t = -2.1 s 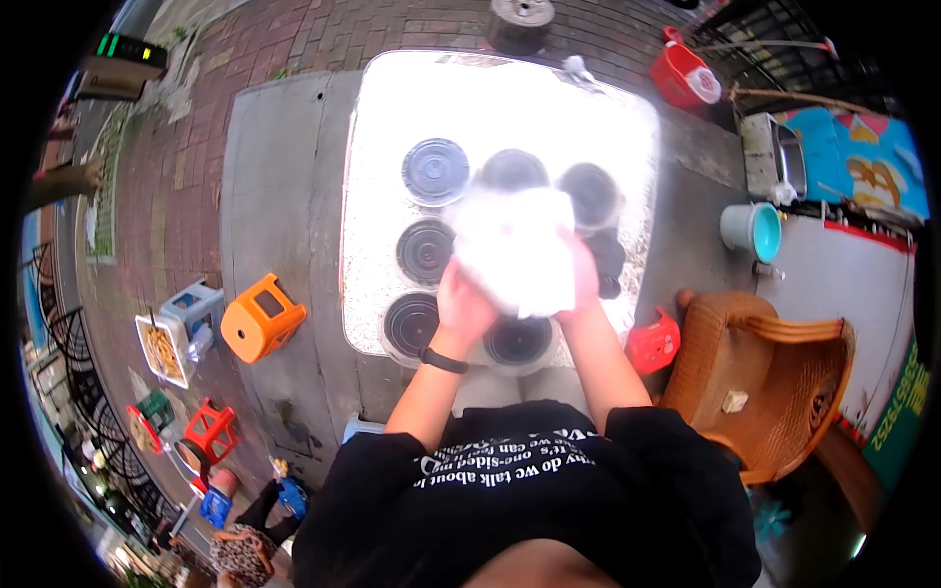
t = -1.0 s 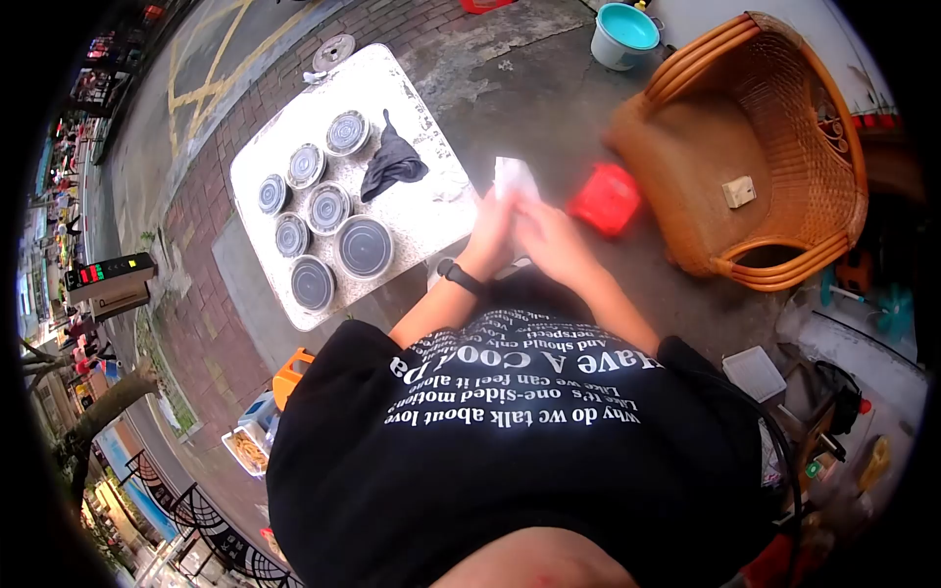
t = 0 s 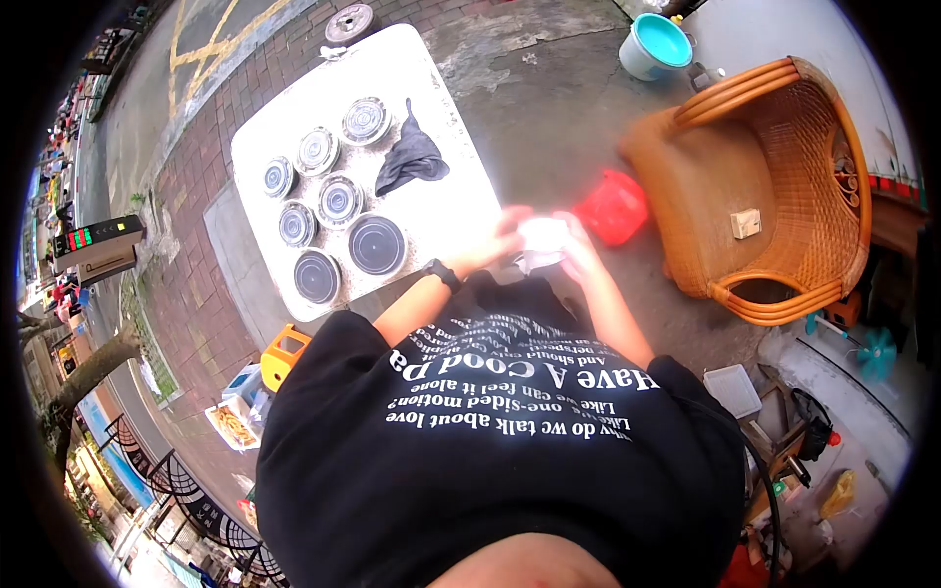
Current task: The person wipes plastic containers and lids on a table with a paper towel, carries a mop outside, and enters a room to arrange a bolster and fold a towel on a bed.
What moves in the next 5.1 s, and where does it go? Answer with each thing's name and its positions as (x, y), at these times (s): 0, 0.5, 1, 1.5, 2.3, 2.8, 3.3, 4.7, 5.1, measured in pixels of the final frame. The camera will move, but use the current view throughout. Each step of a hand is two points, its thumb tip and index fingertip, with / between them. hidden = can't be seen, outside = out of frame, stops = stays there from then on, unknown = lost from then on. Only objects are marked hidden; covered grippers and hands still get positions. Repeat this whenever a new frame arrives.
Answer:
white paper towel: (543, 240) (465, 204) (450, 196) (471, 202) (505, 184) (526, 213) (484, 185) (531, 215) (533, 229)
dark gray cloth: (410, 156) (410, 156) (410, 147) (418, 147) (423, 166) (436, 184) (432, 141) (422, 173) (425, 189)
left hand: (521, 235)/(524, 211) (452, 196)/(445, 190) (408, 163)/(394, 152) (398, 169)/(396, 151) (358, 184)/(360, 170) (360, 193)/(362, 183) (436, 184)/(418, 160) (354, 211)/(359, 198) (364, 216)/(365, 208)
right hand: (551, 228)/(554, 217) (471, 205)/(469, 192) (453, 195)/(456, 183) (465, 181)/(467, 172) (504, 146)/(508, 142) (527, 176)/(530, 172) (445, 143)/(456, 137) (503, 179)/(507, 174) (507, 191)/(517, 187)

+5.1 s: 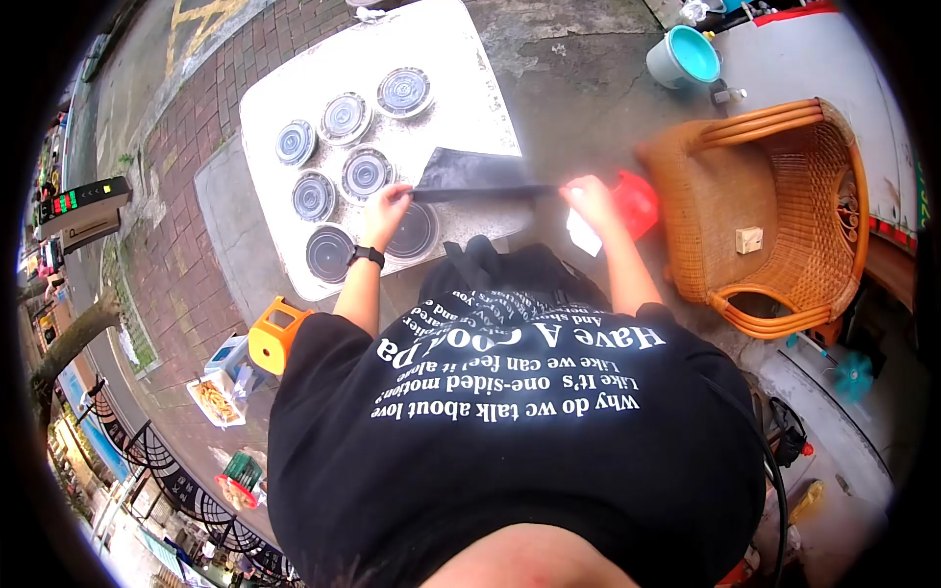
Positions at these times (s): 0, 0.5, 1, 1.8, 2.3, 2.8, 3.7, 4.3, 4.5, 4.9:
white paper towel: (584, 232) (543, 215) (543, 237) (573, 204) (549, 216) (546, 238) (590, 250) (700, 313) (711, 343) (735, 357)
dark gray cloth: (476, 176) (491, 132) (507, 147) (491, 164) (475, 154) (475, 191) (476, 185) (476, 185) (476, 185) hidden
left hand: (407, 197)/(409, 188) (482, 166)/(476, 156) (507, 199)/(515, 170) (448, 154)/(452, 144) (440, 203)/(443, 192) (452, 217)/(452, 209) (507, 226)/(505, 220) (714, 293)/(715, 317) (706, 312)/(706, 333) (741, 344)/(735, 353)
right hand: (564, 191)/(570, 188) (521, 160)/(524, 157) (514, 191)/(522, 175) (546, 156)/(543, 147) (524, 180)/(519, 175) (524, 208)/(522, 204) (596, 216)/(589, 225) (710, 314)/(705, 315) (708, 337)/(707, 338) (736, 362)/(745, 364)

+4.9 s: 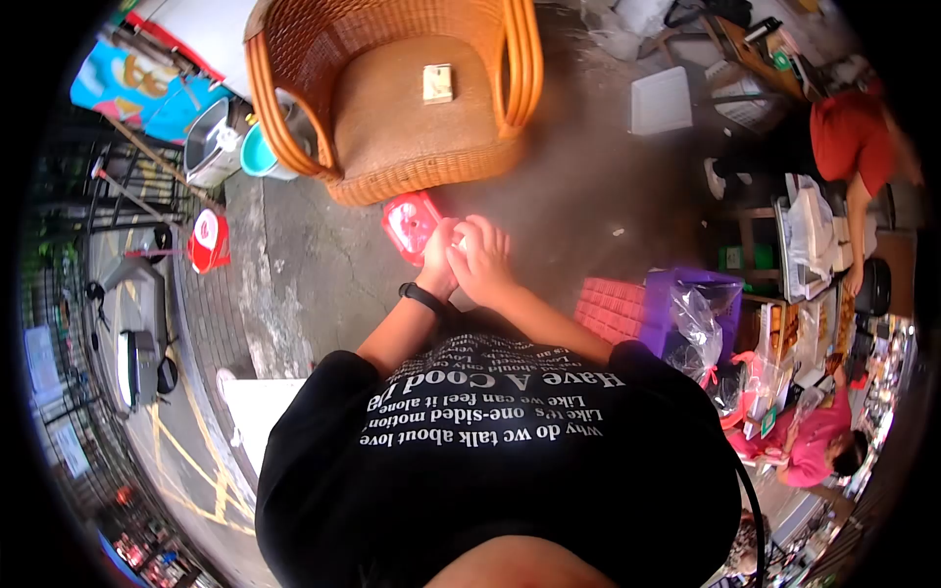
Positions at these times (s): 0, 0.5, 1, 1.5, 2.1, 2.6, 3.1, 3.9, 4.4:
white paper towel: (459, 240) (484, 147) (620, 81) (640, 31) hidden hidden hidden hidden hidden
left hand: (451, 216)/(464, 225) (481, 116)/(486, 124) (618, 59)/(621, 75) (589, 13)/(591, 18) outside outside outside outside outside
right hand: (453, 252)/(463, 226) (478, 157)/(487, 138) (609, 80)/(610, 75) (638, 29)/(642, 35) outside outside (586, 19)/(588, 19) (612, 19)/(611, 23) outside

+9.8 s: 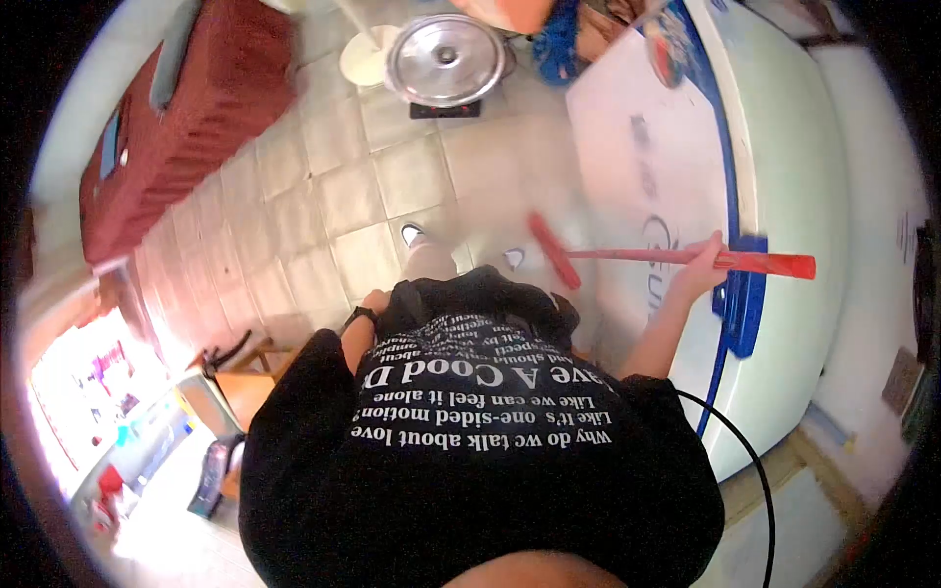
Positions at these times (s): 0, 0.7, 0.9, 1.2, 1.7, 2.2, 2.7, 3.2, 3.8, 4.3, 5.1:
red long-handled broom: (662, 256) (297, 111) (199, 163) (127, 192) (114, 292) (107, 307) (113, 302) (112, 329) (94, 334) (96, 349) (91, 345)
left hand: (392, 296)/(385, 301) (336, 336)/(347, 338) (279, 326)/(289, 319) (268, 332)/(278, 334) (201, 348)/(205, 344) (103, 351)/(98, 359) (92, 342)/(90, 342) (81, 360)/(80, 359) (71, 362)/(71, 363) (72, 368)/(75, 367) (70, 355)/(71, 357)
right hand: (718, 235)/(703, 250) (143, 203)/(155, 207) (108, 249)/(115, 248) (51, 254)/(56, 250) (64, 344)/(67, 339) (60, 362)/(65, 360) (47, 353)/(50, 353) (60, 375)/(60, 372) (56, 370)/(59, 370) (62, 377)/(63, 375) (63, 367)/(62, 365)

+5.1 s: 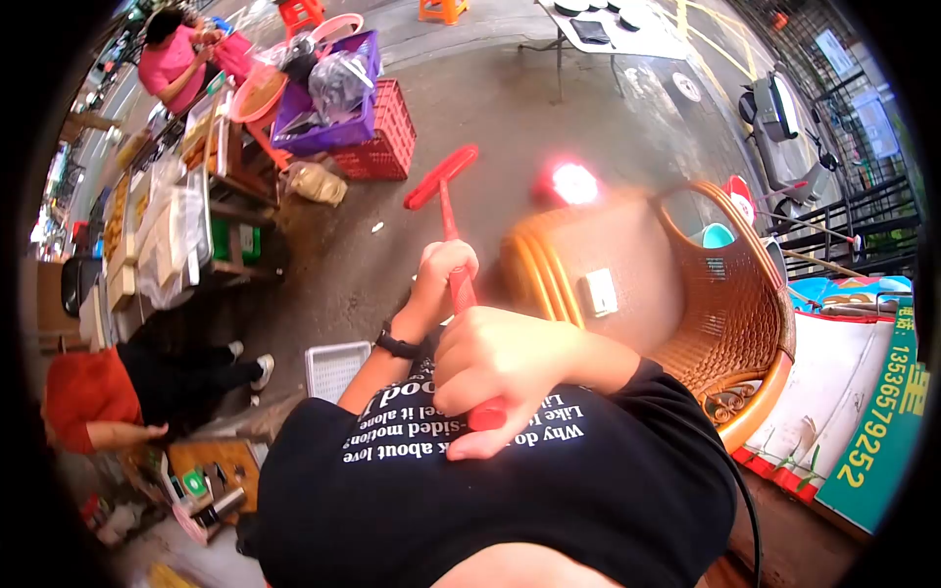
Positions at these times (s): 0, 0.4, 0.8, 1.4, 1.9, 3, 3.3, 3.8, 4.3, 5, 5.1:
red long-handled broom: (460, 282) (491, 59) outside outside (747, 40) (843, 176) (855, 192) (853, 214) (841, 218) (829, 227) (828, 228)
left hand: (478, 268)/(467, 272) (503, 103)/(501, 96) (589, 28)/(589, 25) (661, 13)/(662, 13) (738, 59)/(738, 58) (827, 165)/(826, 167) (798, 148)/(797, 150) (784, 155)/(783, 157) stops
right hand: (462, 441)/(481, 399) (468, 43)/(495, 45) outside outside (737, 13)/(744, 18) (858, 186)/(857, 189) (870, 209)/(869, 211) (874, 231)/(872, 235) (851, 226)/(850, 229) (841, 237)/(841, 242) (842, 241)/(842, 247)

